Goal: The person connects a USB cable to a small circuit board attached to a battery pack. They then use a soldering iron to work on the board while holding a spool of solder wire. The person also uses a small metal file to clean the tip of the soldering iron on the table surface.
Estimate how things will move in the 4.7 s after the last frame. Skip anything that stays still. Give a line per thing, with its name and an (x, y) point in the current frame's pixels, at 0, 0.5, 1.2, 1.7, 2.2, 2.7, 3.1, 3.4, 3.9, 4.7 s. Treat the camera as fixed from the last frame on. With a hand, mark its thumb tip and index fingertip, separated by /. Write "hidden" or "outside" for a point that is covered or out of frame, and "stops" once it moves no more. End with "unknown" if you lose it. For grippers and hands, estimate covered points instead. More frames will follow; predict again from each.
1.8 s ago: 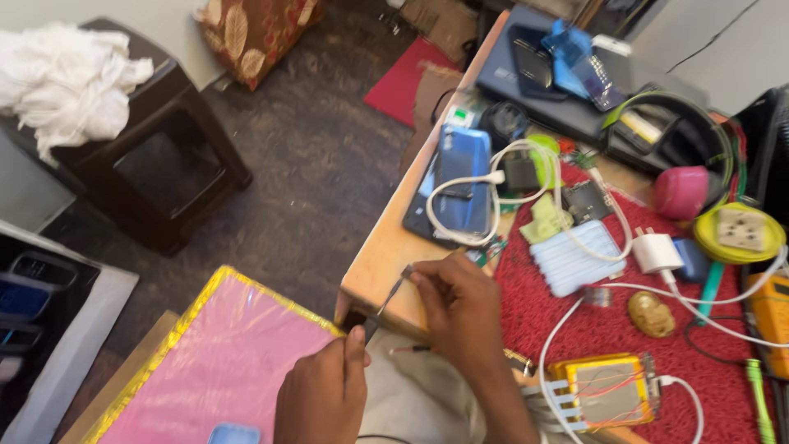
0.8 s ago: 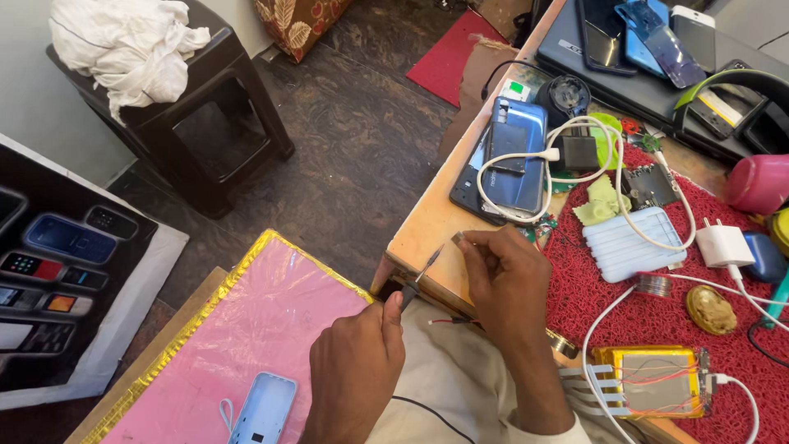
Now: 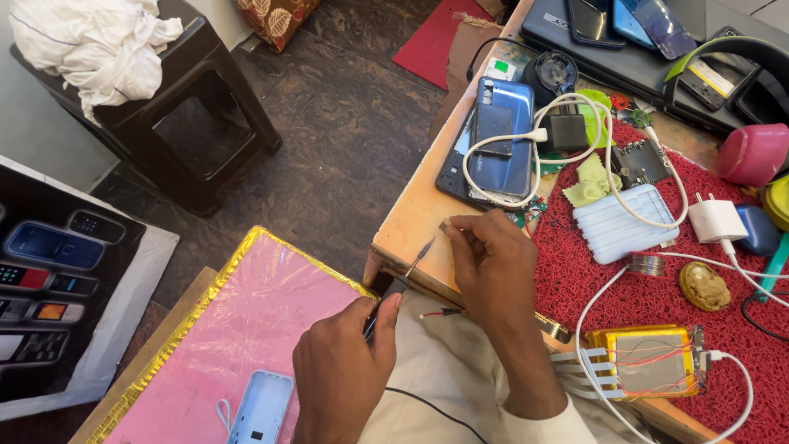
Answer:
left hand: (395, 299)/(376, 321) (403, 306)/(376, 317) (405, 312)/(376, 318) (399, 313)/(374, 320) (397, 312)/(375, 318) stops

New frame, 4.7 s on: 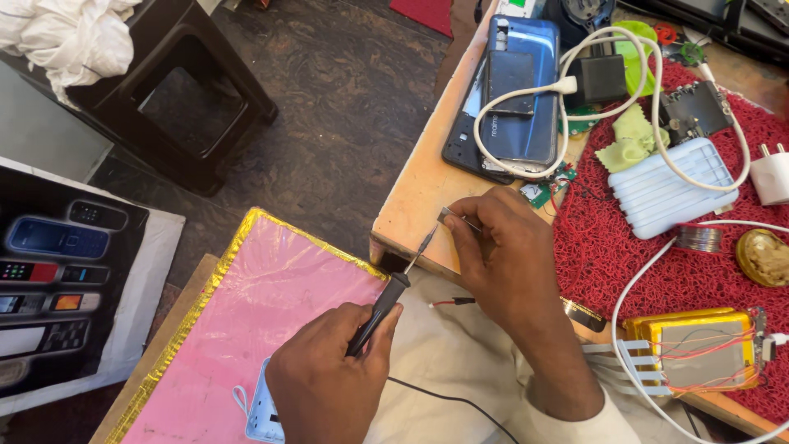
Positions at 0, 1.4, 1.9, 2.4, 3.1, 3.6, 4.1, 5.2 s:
black soldering iron: (392, 291) (387, 296) (377, 302) (370, 311) (380, 283) (493, 320) (664, 397) outside
small flat metal file blade: (445, 216) (466, 216) (449, 228) (444, 230) (599, 232) stops
left hand: (393, 313)/(370, 323) (389, 313)/(365, 323) (376, 320)/(358, 318) (369, 325)/(349, 326) (357, 288)/(374, 338) (443, 344)/(477, 371) (559, 349)/(566, 346) outside
right hand: (450, 220)/(456, 214) (471, 218)/(477, 213) (458, 222)/(463, 212) (448, 223)/(454, 209) (469, 216)/(486, 187) (519, 316)/(513, 282) outside/(751, 409) outside

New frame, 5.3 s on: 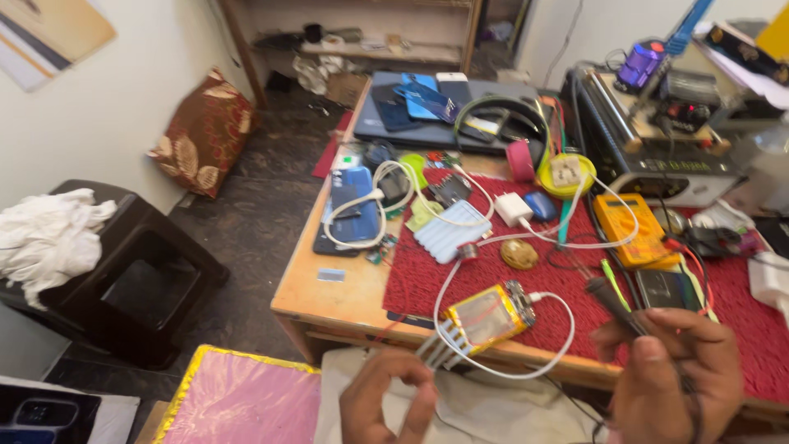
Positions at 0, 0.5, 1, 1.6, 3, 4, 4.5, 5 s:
black soldering iron: (609, 300) (651, 280) (563, 247) outside (634, 370) hidden hidden hidden
red spool of solder wire: (467, 252) (467, 252) (467, 252) (467, 252) (479, 288) (492, 298) (503, 304) (504, 301)
left hand: (428, 385)/(419, 375) (398, 297)/(397, 291) (402, 295)/(401, 292) (447, 304)/(437, 281) (498, 287)/(505, 273) (505, 292)/(509, 273) (495, 287)/(518, 276) (507, 284)/(521, 270)
right hand: (645, 344)/(648, 317) (680, 273)/(675, 271) (579, 242)/(579, 235) outside (680, 395)/(656, 388) unknown

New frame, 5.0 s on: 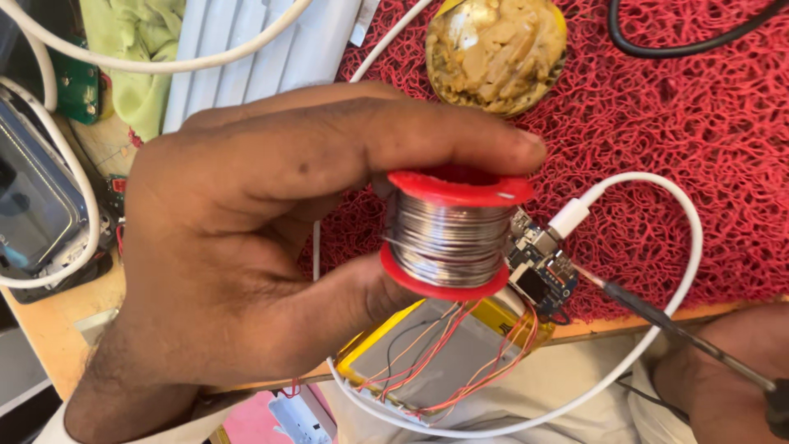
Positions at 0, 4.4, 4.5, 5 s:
red spool of solder wire: (451, 236) (344, 188) (314, 188) (315, 220)
left hand: (415, 276)/(468, 156) (379, 259)/(355, 101) (384, 239)/(360, 105) (376, 285)/(337, 221)

